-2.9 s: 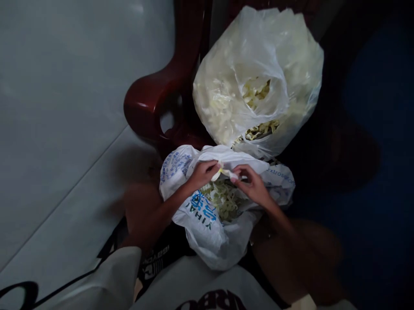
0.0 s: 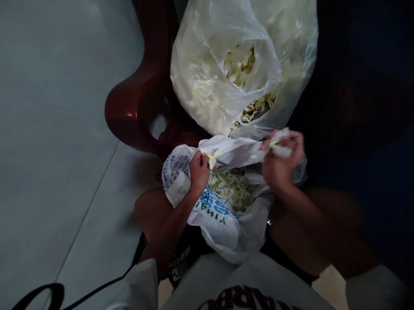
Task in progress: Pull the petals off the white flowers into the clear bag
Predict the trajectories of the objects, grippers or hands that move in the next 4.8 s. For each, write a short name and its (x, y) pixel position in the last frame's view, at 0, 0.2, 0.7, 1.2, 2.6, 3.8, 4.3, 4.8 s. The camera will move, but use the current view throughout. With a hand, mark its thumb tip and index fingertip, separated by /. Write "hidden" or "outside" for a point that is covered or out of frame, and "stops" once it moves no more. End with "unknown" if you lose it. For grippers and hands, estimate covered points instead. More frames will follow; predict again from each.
white flower with yellowish center: (213, 160) (207, 155) (233, 169) (233, 169) (228, 167) (230, 167) (228, 153) (213, 158)
left hand: (206, 153)/(209, 162) (200, 149)/(203, 159) (227, 168)/(230, 167) (228, 165)/(230, 169) (222, 156)/(227, 162) (226, 161)/(229, 163) (215, 154)/(217, 162) (207, 154)/(213, 153)
right hand: (290, 135)/(291, 138) (293, 131)/(294, 133) (228, 165)/(229, 164) (229, 161)/(227, 160) (227, 161)/(224, 156) (230, 160)/(227, 161) (257, 133)/(256, 139) (242, 180)/(239, 175)

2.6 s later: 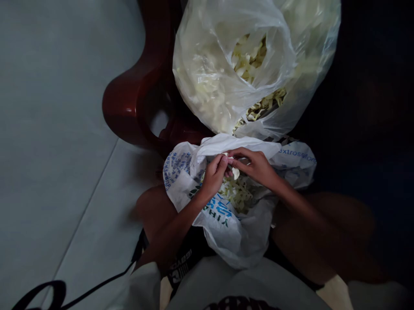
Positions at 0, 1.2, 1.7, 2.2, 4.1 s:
white flower with yellowish center: (233, 169) (235, 169) (233, 154) (216, 159) (238, 199)
left hand: (227, 157)/(232, 163) (231, 162)/(233, 164) (219, 154)/(221, 163) (211, 155)/(216, 153) (240, 200)/(241, 190)
right hand: (232, 162)/(228, 157) (235, 161)/(232, 162) (267, 133)/(265, 140) (248, 184)/(245, 178) (242, 196)/(241, 186)

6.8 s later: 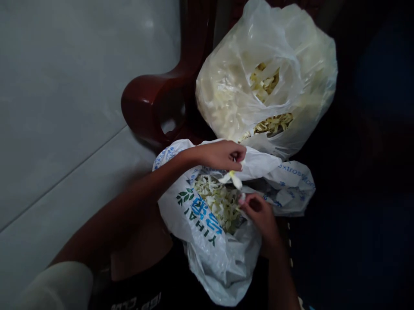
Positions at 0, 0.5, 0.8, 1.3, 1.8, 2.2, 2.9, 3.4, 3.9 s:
white flower with yellowish center: (232, 177) (237, 192) (232, 194) (235, 196) (234, 196) (240, 192) (269, 203) (242, 190) (248, 200)
left hand: (236, 166)/(234, 165) (239, 199)/(240, 192) (230, 196)/(237, 189) (234, 190)/(238, 193) (237, 192)/(237, 191) (238, 187)/(241, 186) (221, 144)/(227, 137) (240, 191)/(241, 192) (252, 199)/(253, 198)
right hand: (245, 202)/(250, 205) (237, 191)/(237, 190) (234, 189)/(237, 186) (238, 191)/(239, 191) (237, 191)/(237, 190) (241, 191)/(241, 191) (277, 199)/(277, 202) (244, 191)/(242, 192) (254, 196)/(250, 193)

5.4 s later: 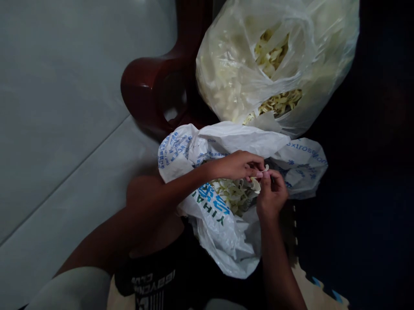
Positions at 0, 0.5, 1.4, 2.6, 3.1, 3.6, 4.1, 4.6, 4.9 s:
white flower with yellowish center: (260, 178) (259, 175) (243, 170) (259, 175) (262, 171) (268, 170) (271, 177) (266, 174) (267, 174)
left hand: (264, 176)/(266, 176) (257, 171)/(259, 171) (246, 156)/(247, 157) (259, 175)/(263, 175) (262, 173)/(263, 174) (250, 144)/(253, 142) (248, 133)/(251, 131) (267, 175)/(274, 171) (271, 175)/(275, 172)
right hand: (265, 174)/(263, 175) (264, 176)/(263, 177) (255, 173)/(257, 173) (260, 174)/(260, 174) (261, 173)/(262, 173) (284, 185)/(287, 189) (286, 178)/(291, 177) (271, 171)/(272, 171) (272, 172)/(273, 171)

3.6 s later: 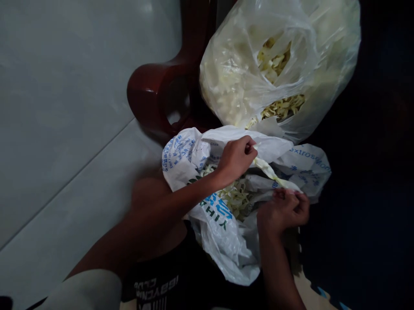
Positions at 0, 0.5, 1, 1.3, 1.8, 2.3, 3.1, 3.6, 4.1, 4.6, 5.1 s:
white flower with yellowish center: (272, 174) (275, 181) (269, 179) (270, 179) (270, 179) (266, 171) (246, 172) hidden hidden hidden hidden
white flower with long petals: hidden hidden hidden hidden hidden hidden hidden hidden (279, 113) (301, 107) (273, 153)
left hand: (253, 148)/(256, 147) (251, 137)/(254, 135) (270, 179)/(278, 175) (274, 180)/(279, 177) (275, 176)/(275, 177) (259, 150)/(260, 152) (250, 159)/(255, 156) (237, 176)/(248, 171) unknown
right hand: (288, 190)/(290, 194) (290, 183)/(295, 182) (274, 176)/(276, 175) (276, 177)/(276, 176) (275, 177)/(275, 176) (277, 184)/(279, 186) (263, 181)/(265, 182) (273, 114)/(272, 114) (275, 117)/(272, 115) (308, 105)/(308, 106) (275, 168)/(281, 166)

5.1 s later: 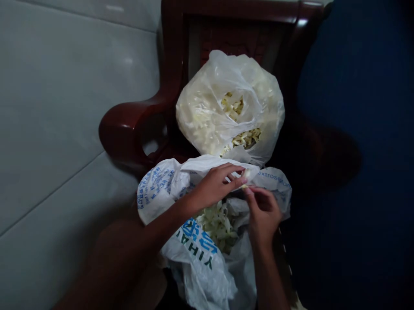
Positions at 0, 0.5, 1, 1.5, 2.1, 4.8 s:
white flower with long petals: (245, 179) (243, 205) (255, 213) (249, 217) (242, 240) (226, 256)
left hand: (246, 179)/(248, 170) (251, 199)/(254, 196) (266, 210)/(266, 207) (260, 214)/(259, 216) (254, 234)/(253, 239) unknown
right hand: (248, 192)/(253, 189) (250, 199)/(252, 192) (265, 208)/(265, 207) (257, 212)/(258, 209) (249, 228)/(252, 226) (232, 245)/(230, 248)

